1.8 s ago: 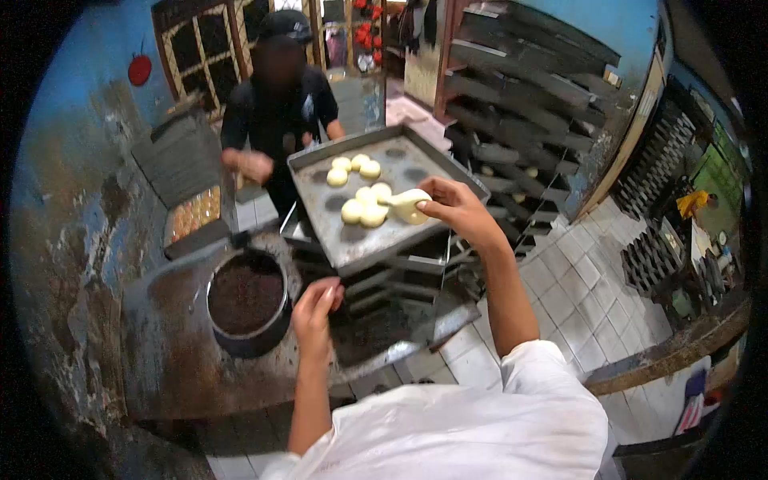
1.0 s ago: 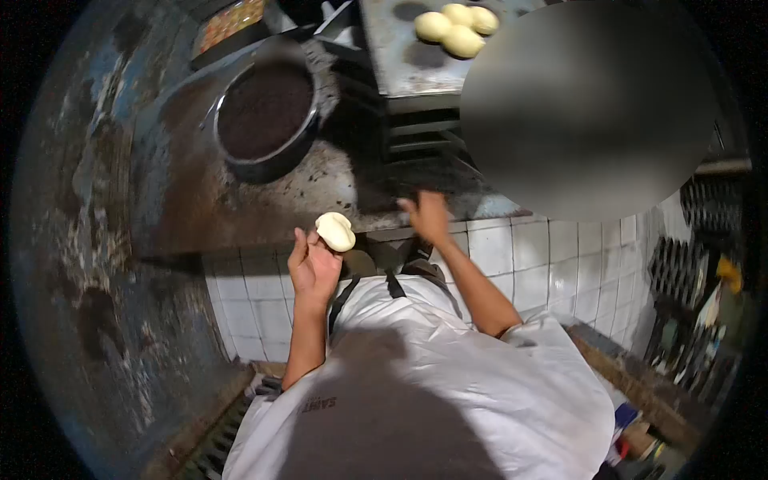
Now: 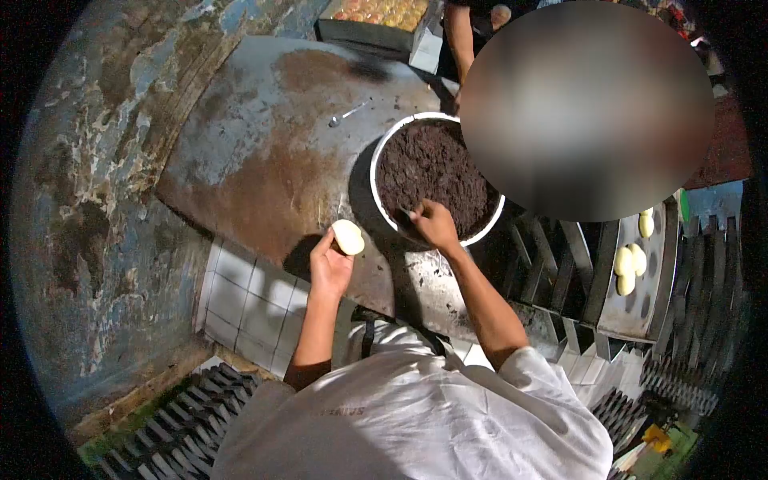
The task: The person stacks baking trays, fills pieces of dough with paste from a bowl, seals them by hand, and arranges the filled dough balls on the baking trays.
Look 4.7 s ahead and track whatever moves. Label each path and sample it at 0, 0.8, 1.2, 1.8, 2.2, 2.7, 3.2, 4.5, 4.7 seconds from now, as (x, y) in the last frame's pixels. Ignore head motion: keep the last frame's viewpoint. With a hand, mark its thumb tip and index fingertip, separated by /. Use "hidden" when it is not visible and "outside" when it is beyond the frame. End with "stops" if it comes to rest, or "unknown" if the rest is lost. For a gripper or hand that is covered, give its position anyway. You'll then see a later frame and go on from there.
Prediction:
pale dough ball: (348, 236) (498, 309) (504, 338) (470, 366) (437, 347) (434, 365) (448, 350) (662, 308) (649, 302)
small metal spoon: (408, 214) (491, 314) (494, 316) (499, 319) stops
left hand: (328, 229)/(337, 222) (485, 304)/(508, 299) (508, 356)/(507, 329) (465, 392)/(485, 373) (438, 367)/(445, 336) (440, 387)/(459, 383) (441, 358)/(458, 350) (522, 349)/(525, 332) (438, 352)/(437, 338)
right hand: (413, 212)/(420, 215) (493, 322)/(494, 317) (509, 367)/(524, 333) (484, 387)/(498, 373) (444, 381)/(463, 359) (445, 378)/(451, 373) (465, 374)/(480, 371) (651, 330)/(664, 308) (670, 297)/(663, 294)

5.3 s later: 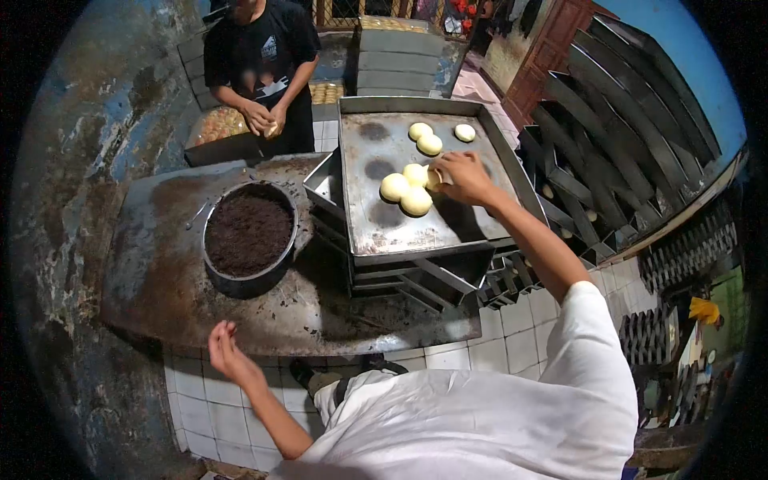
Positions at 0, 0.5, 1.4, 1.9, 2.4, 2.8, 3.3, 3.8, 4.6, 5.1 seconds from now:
pale dough ball: (433, 179) (448, 238) (243, 330) (185, 294) (214, 276) (281, 289) (329, 315) (274, 315) (215, 350) (236, 359)
small metal spoon: (366, 320) hidden hidden (217, 250) (208, 266) (347, 321) hidden hidden hidden hidden
left hand: (221, 330)/(222, 323) (414, 251)/(424, 245) (223, 321)/(234, 316) (168, 286)/(177, 284) (198, 266)/(205, 262) (249, 272)/(271, 269) (320, 327)/(320, 303) (264, 313)/(263, 298) (191, 333)/(207, 333) (224, 351)/(237, 343)
right hand: (438, 188)/(432, 165) (477, 236)/(457, 227) (360, 322)/(360, 306) (233, 263)/(234, 261) (227, 276)/(233, 277) (354, 327)/(357, 330) (333, 336)/(327, 299) (283, 339)/(279, 323) (216, 358)/(217, 346) (235, 377)/(232, 358)

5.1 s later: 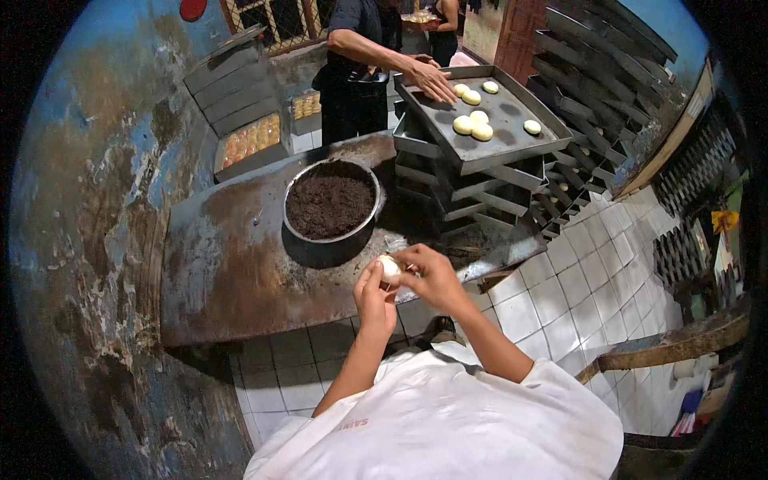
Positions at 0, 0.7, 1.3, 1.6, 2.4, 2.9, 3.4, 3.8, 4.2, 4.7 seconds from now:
pale dough ball: (389, 269) (478, 197) (534, 141) (513, 106) stops
pale dough ball: (472, 97) (472, 97) (472, 97) (472, 97) (479, 86) (479, 180) (390, 286) (311, 279) (296, 271) (373, 232)
small metal spoon: hidden hidden hidden (481, 228) (481, 228) (425, 226) (370, 225) (326, 224) (315, 229) (406, 247)
left hand: (377, 263)/(385, 255) (462, 181)/(470, 184) (545, 135)/(532, 130) (417, 197)/(414, 192) (444, 158)/(446, 155) (475, 176)/(472, 174) (368, 277)/(375, 275) (288, 277)/(296, 272) (274, 269)/(282, 265) (346, 223)/(359, 215)
right hand: (399, 276)/(394, 257) (489, 196)/(486, 187) (538, 140)/(524, 140) (513, 110)/(511, 101) (485, 83)/(480, 80) (487, 161)/(485, 161) (459, 257)/(456, 244) (341, 223)/(338, 219) (324, 225)/(329, 226) (415, 251)/(421, 252)

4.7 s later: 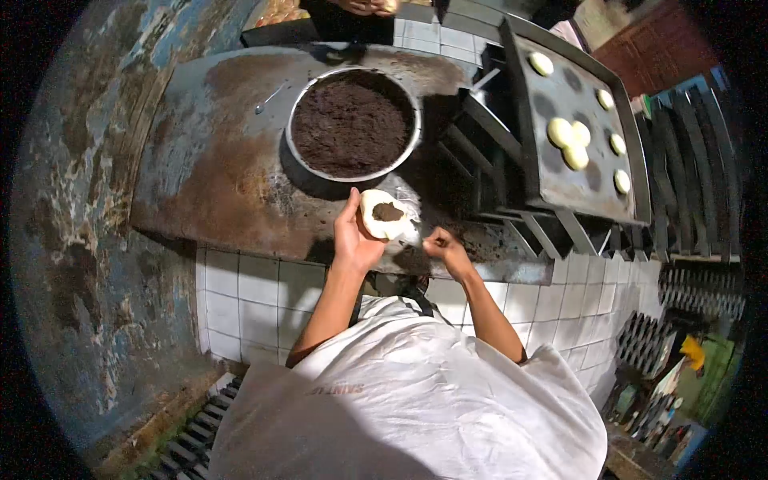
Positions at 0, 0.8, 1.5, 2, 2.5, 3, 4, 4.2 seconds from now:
pale dough ball: (384, 214) (454, 273) (405, 267) (368, 310) (353, 302) (356, 276) (581, 265) (602, 253)
small metal spoon: (416, 230) hidden hidden hidden (479, 253) stops
left hand: (354, 191)/(375, 187) (428, 254)/(459, 246) (405, 282)/(393, 240) (351, 331)/(381, 305) (337, 302)/(366, 301) (339, 268)/(360, 259) (616, 286)/(608, 276) (610, 285)/(608, 252)
right hand: (424, 242)/(430, 245) (478, 248)/(481, 247) (420, 290)/(418, 264) (369, 323)/(377, 302) (369, 300)/(375, 289) (357, 307)/(363, 288) (573, 293)/(568, 279) (611, 266)/(607, 239)

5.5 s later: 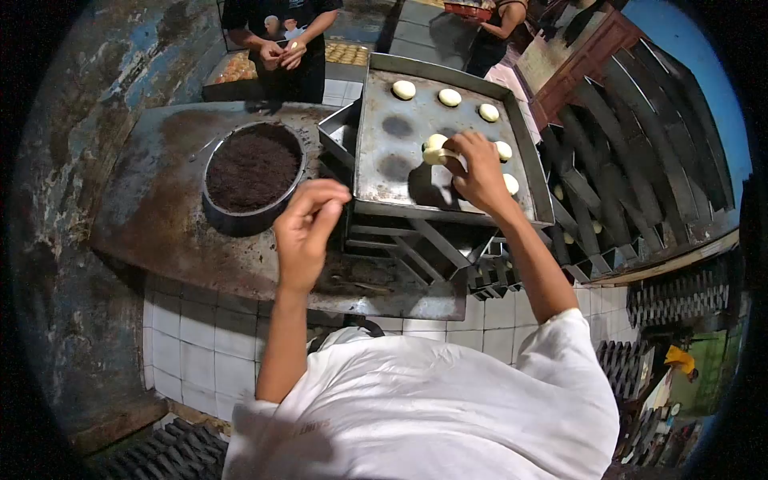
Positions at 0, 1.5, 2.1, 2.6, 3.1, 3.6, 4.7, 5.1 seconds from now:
pale dough ball: (437, 150) (227, 258) (171, 234) (243, 209) (312, 252) (302, 255) (221, 262) (231, 248)
small metal spoon: (370, 287) hidden (224, 196) (271, 231) hidden hidden hidden hidden
left hand: (337, 204)/(345, 198) (214, 258)/(223, 247) (153, 228)/(166, 224) (218, 192)/(232, 189) (277, 226)/(311, 230) (299, 278)/(295, 241) (175, 263)/(192, 255) (197, 240)/(212, 234)
right hand: (447, 162)/(449, 153) (350, 282)/(347, 262) (231, 195)/(236, 196) (283, 244)/(288, 246) (335, 229)/(307, 233) (312, 265)/(315, 249) (198, 266)/(201, 255) (203, 273)/(199, 254)

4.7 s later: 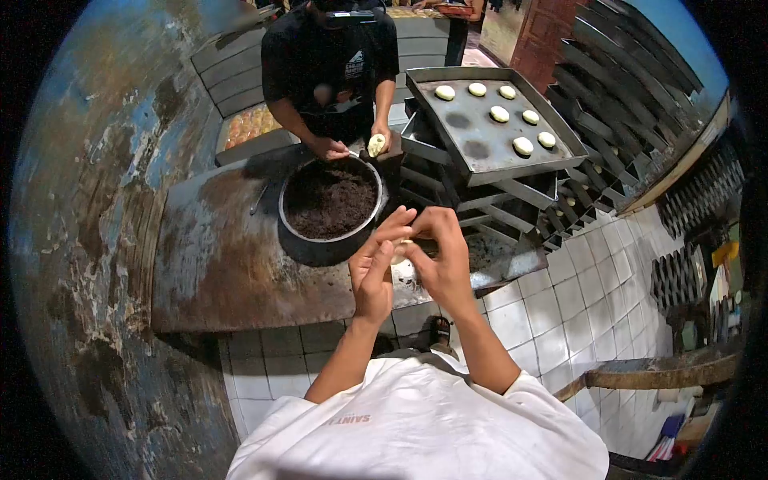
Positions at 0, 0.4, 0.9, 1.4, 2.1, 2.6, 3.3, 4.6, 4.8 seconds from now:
pale dough ball: (400, 248) (394, 240) (424, 230) (445, 174) (466, 114) (466, 114) hidden hidden hidden
left hand: (391, 243)/(408, 229) (384, 230)/(392, 222) (415, 202)/(426, 208) (503, 173)/(502, 172) (355, 297)/(355, 290) (353, 294)/(354, 288) (463, 255)/(466, 257) (558, 276)/(559, 276) (558, 264)/(560, 265)
right hand: (406, 243)/(411, 230) (404, 253)/(401, 234) (435, 222)/(435, 207) (489, 192)/(476, 184) (454, 88)/(453, 87) (515, 107)/(504, 103) (606, 321)/(597, 319) (644, 299)/(640, 294) (637, 297)/(633, 292)

